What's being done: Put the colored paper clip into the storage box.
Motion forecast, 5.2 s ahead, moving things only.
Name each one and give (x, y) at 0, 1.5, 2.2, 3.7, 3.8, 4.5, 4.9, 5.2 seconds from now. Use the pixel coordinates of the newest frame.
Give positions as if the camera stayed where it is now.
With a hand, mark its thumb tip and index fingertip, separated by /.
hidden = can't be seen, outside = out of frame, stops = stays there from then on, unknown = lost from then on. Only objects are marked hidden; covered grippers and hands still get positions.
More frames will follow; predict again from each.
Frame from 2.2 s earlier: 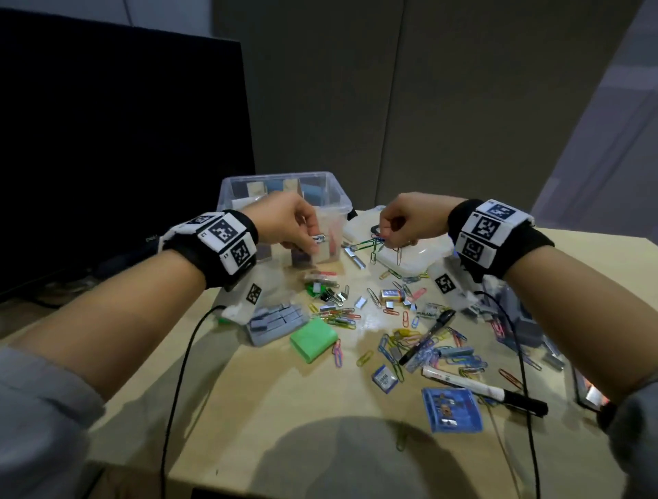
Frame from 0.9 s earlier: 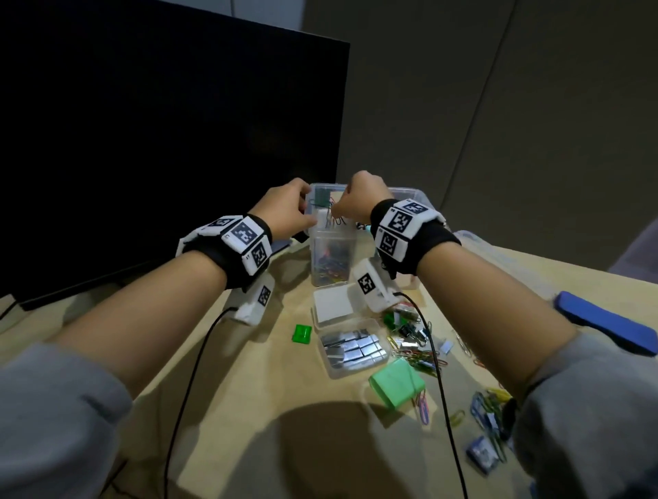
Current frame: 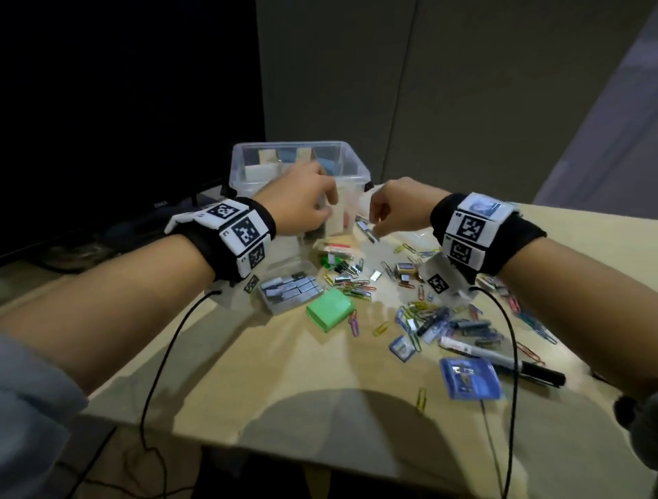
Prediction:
bunch of blue paper clips: (404, 320) (403, 326) (406, 306) (278, 196) (262, 195) (245, 168) hidden hidden
bunch of yellow and red paper clips: (419, 309) (416, 310) (433, 286) (339, 204) (325, 188) (261, 154) hidden hidden
left hand: (332, 208)/(335, 202) (394, 319)/(396, 314) (402, 325)/(419, 307) (271, 187)/(276, 184) (254, 174)/(258, 169) (242, 149)/(246, 147) (252, 165)/(253, 166) (269, 163)/(268, 158)
right hand: (372, 231)/(375, 222) (425, 314)/(425, 298) (439, 295)/(441, 283) (343, 216)/(353, 210) (324, 201)/(335, 198) (254, 162)/(270, 161) (262, 169)/(272, 169) (292, 168)/(291, 173)

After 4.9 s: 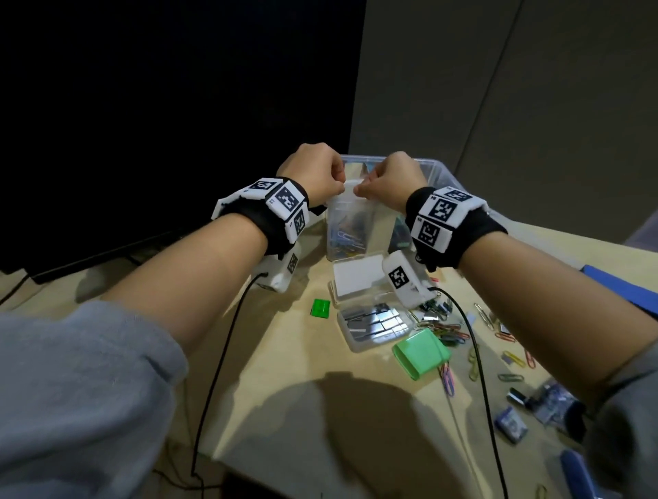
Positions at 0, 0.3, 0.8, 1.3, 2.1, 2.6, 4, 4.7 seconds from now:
pink and purple paper clips: (447, 380) (447, 380) (447, 380) (446, 379) (464, 377) (461, 302) (425, 289) hidden
bunch of red and yellow paper clips: hidden hidden hidden hidden hidden (471, 320) (462, 323) (451, 215)
left hand: (346, 183)/(347, 183) (369, 184)/(368, 178) (464, 348)/(464, 317) (440, 380)/(445, 347) (459, 378)/(461, 370) (464, 317)/(464, 304) (422, 284)/(420, 285) (358, 167)/(355, 172)
right hand: (355, 187)/(366, 188) (394, 191)/(390, 196) (501, 336)/(496, 313) (472, 382)/(492, 351) (473, 352)/(471, 335) (475, 325)/(483, 318) (465, 314)/(459, 311) (444, 199)/(435, 196)

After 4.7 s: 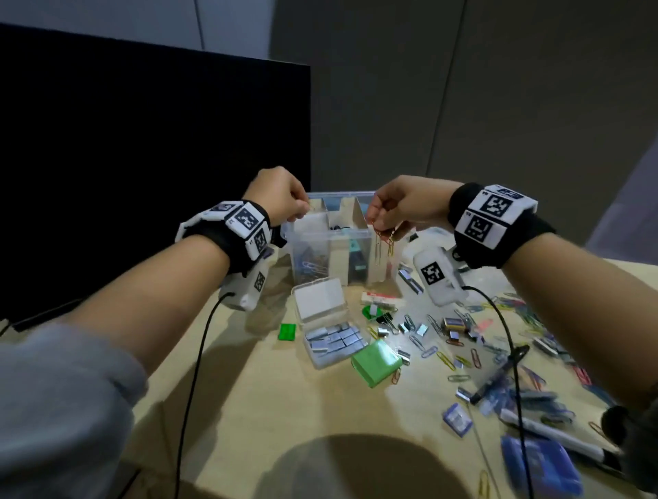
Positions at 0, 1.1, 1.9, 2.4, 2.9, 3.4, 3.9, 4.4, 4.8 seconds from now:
bunch of red and yellow paper clips: (387, 237) (311, 192) hidden hidden hidden hidden hidden hidden hidden
left hand: (308, 203)/(306, 207) (303, 203)/(305, 203) (297, 215)/(296, 201) (327, 278)/(328, 271) (373, 315)/(377, 313) (385, 325)/(387, 323) (385, 307)/(390, 309) (379, 320)/(378, 310) (376, 322)/(382, 314)
right hand: (379, 224)/(372, 222) (319, 188)/(311, 184) (315, 200)/(317, 205) (391, 277)/(381, 275) (393, 331)/(397, 316) (419, 323)/(425, 321) (426, 328)/(434, 321) (422, 324)/(418, 314) (419, 323)/(418, 312)

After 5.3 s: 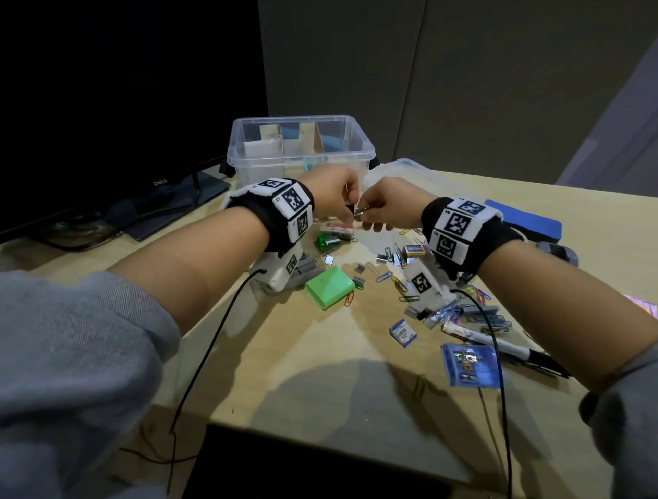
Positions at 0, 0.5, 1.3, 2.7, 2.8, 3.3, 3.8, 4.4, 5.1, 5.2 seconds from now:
small black binder clip: (354, 211) (355, 215) (266, 106) hidden hidden hidden hidden hidden hidden hidden
silver staple strip: hidden hidden hidden hidden hidden hidden hidden (364, 224) (290, 213) (281, 217)
left hand: (351, 218)/(355, 200) (349, 221)/(350, 211) (258, 107)/(249, 95) (304, 201)/(306, 189) (319, 216)/(320, 208) (323, 233)/(320, 228) (340, 255)/(322, 246) (345, 235)/(341, 230) (289, 221)/(285, 206) (281, 225)/(273, 203)
right hand: (360, 214)/(359, 219) (364, 231)/(364, 218) (320, 166)/(318, 135) (351, 174)/(345, 153) (354, 189)/(348, 183) (340, 240)/(335, 227) (361, 233)/(361, 225) (369, 222)/(370, 223) (297, 213)/(294, 212) (286, 219)/(286, 218)

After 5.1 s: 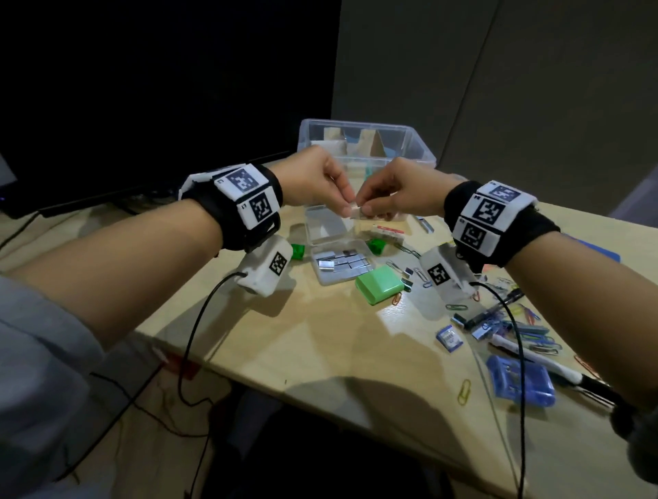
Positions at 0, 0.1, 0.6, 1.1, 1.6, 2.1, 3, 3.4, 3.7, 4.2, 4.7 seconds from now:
silver staple strip: (355, 208) (346, 211) (342, 250) (345, 256) (338, 240) (335, 240) (327, 265) (325, 263) (339, 265) (331, 266) (338, 263)
left hand: (354, 215)/(352, 201) (346, 218)/(342, 197) (307, 244)/(338, 255) (309, 263)/(331, 271) (339, 246)/(334, 241) (336, 238)/(332, 242) (319, 261)/(312, 249) (321, 268)/(317, 256) stops
right hand: (361, 210)/(357, 208) (350, 213)/(349, 213) (347, 248)/(355, 252) (348, 255)/(357, 260) (335, 235)/(339, 242) (330, 242)/(332, 228) (335, 265)/(332, 262) (331, 270)/(328, 261) (345, 258)/(348, 259) (340, 267)/(336, 261) (339, 260)/(345, 252)

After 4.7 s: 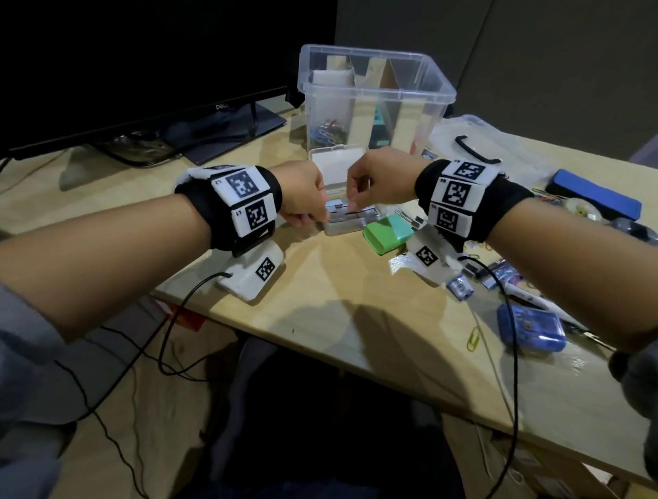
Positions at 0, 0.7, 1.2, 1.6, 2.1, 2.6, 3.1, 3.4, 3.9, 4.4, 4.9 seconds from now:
short silver staple strip: hidden hidden hidden (470, 221) (470, 221) (468, 220) (460, 219) (459, 204) (457, 174) (442, 167) (380, 157)
left hand: (330, 214)/(324, 208) (451, 247)/(450, 229) (458, 217)/(456, 199) (458, 223)/(452, 209) (452, 219)/(450, 211) (451, 236)/(447, 224) (449, 226)/(442, 213) (445, 203)/(447, 200) (454, 171)/(456, 166) (442, 159)/(449, 160) (383, 151)/(385, 139)
right hand: (347, 207)/(353, 199) (497, 255)/(485, 225) (483, 222)/(480, 208) (485, 225)/(484, 212) (495, 233)/(495, 217) (479, 223)/(472, 211) (469, 220)/(474, 215) (462, 225)/(468, 215) (460, 174)/(467, 163) (442, 167)/(447, 157) (384, 158)/(381, 138)

